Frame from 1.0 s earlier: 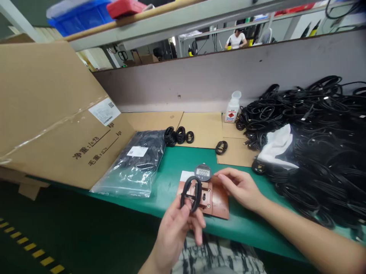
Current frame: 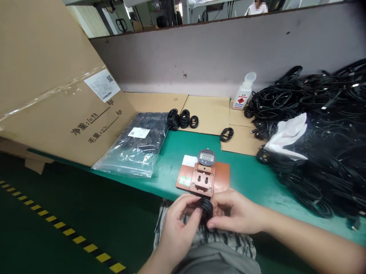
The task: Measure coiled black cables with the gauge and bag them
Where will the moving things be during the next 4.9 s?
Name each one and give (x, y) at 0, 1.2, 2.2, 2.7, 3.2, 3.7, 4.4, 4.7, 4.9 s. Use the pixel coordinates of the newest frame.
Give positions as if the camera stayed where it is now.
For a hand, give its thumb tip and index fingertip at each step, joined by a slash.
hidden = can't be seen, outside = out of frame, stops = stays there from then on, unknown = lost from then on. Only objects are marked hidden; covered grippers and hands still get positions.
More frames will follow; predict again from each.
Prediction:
coiled black cable: (205, 211) (209, 228) (206, 229) (206, 221) (203, 208) (205, 207) (205, 202) stops
left hand: (200, 207)/(204, 202) (218, 233)/(220, 225) (205, 225)/(205, 238) (196, 218)/(200, 222) (194, 206)/(195, 212) (197, 204)/(197, 211) stops
right hand: (209, 229)/(217, 221) (213, 221)/(214, 222) (210, 218)/(214, 214) (216, 216)/(201, 207) (218, 211)/(197, 196) (215, 217)/(199, 195) (213, 214)/(198, 194) (213, 213)/(199, 195) (212, 213)/(201, 197)

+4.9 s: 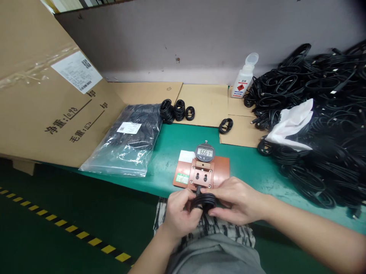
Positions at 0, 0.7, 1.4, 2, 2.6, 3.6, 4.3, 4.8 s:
coiled black cable: (204, 202) (205, 201) (204, 200) (205, 200) (204, 203) (206, 209) (199, 207) (198, 206)
left hand: (197, 201)/(196, 208) (197, 202)/(194, 209) (194, 202)/(193, 209) (194, 202)/(193, 209) (198, 209)/(203, 208) (212, 219)/(207, 203) (201, 205)/(199, 199) (199, 203)/(194, 204)
right hand: (213, 215)/(200, 198) (212, 214)/(225, 210) (211, 214)/(226, 209) (211, 212)/(225, 208) (213, 216)/(207, 194) (214, 213)/(210, 203) (215, 215)/(205, 203) (213, 217)/(204, 207)

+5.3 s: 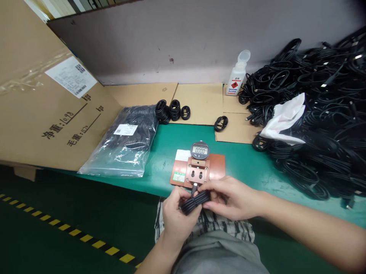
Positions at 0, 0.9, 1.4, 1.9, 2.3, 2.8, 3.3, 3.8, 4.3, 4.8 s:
coiled black cable: (195, 202) (196, 198) (197, 197) (196, 197) (195, 203) (200, 205) (197, 201) (204, 203) (209, 190) (190, 111)
left hand: (198, 198)/(190, 202) (200, 193)/(192, 200) (201, 193)/(192, 200) (201, 193)/(192, 201) (196, 200)/(190, 208) (206, 210)/(205, 207) (200, 207)/(198, 199) (209, 216)/(203, 197) (197, 206)/(205, 200) (190, 120)/(191, 118)
right hand: (207, 208)/(198, 196) (206, 203)/(200, 195) (206, 203)/(200, 195) (206, 203)/(200, 195) (206, 207)/(200, 196) (207, 210)/(208, 204) (205, 205)/(201, 189) (215, 206)/(215, 201) (214, 182)/(218, 189) (219, 149)/(214, 158)

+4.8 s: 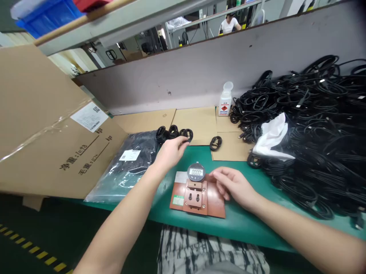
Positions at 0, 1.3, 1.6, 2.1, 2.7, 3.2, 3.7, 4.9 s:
coiled black cable: (216, 143) (202, 170) (201, 212) (204, 238) (202, 250) (188, 227) (187, 227) (188, 234)
left hand: (187, 143)/(188, 141) (190, 171)/(197, 179) (193, 220)/(203, 208) (215, 251)/(214, 237) outside/(210, 246) (200, 244)/(195, 225) (186, 242)/(193, 223) (201, 255)/(184, 211)
right hand: (213, 170)/(211, 179) (216, 178)/(209, 179) (214, 200)/(206, 198) (211, 234)/(210, 227) (209, 221)/(203, 217) (207, 232)/(190, 222) (204, 226)/(192, 222) (203, 224)/(191, 220)

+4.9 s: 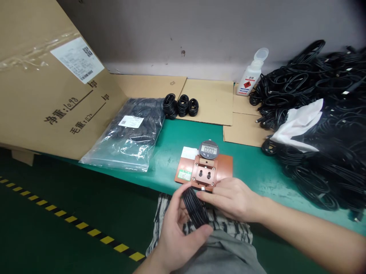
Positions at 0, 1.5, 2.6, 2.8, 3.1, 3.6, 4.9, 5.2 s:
coiled black cable: (195, 208) (192, 196) (192, 196) (192, 196) (192, 196) (192, 196) (202, 225) (203, 221)
left hand: (207, 227)/(190, 186) (202, 208)/(188, 177) (203, 207)/(189, 177) (203, 207)/(189, 177) (203, 207)/(190, 176) (203, 207)/(190, 176) (200, 231)/(207, 193) (200, 214)/(209, 196)
right hand: (212, 200)/(199, 195) (216, 203)/(207, 205) unknown

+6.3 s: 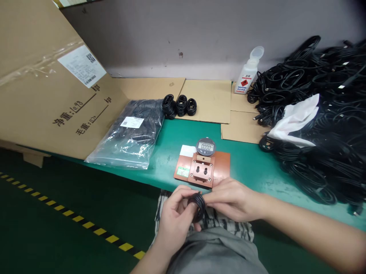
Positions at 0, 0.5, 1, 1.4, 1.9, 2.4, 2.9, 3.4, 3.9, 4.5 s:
coiled black cable: (197, 207) (202, 203) (190, 197) (189, 194) (189, 192) stops
left hand: (198, 199)/(200, 197) (209, 224)/(205, 193) (190, 208)/(197, 193) (188, 204)/(195, 192) (186, 198)/(188, 181) (185, 194)/(179, 174) (188, 197)/(181, 176) (185, 195)/(181, 177) stops
right hand: (212, 205)/(199, 209) (211, 204)/(202, 202) (209, 194)/(196, 189) (207, 192)/(195, 188) (209, 190)/(194, 185) (208, 193)/(194, 186) (208, 193)/(195, 187) (209, 196)/(198, 190) (210, 202)/(205, 202) (209, 202)/(205, 202)

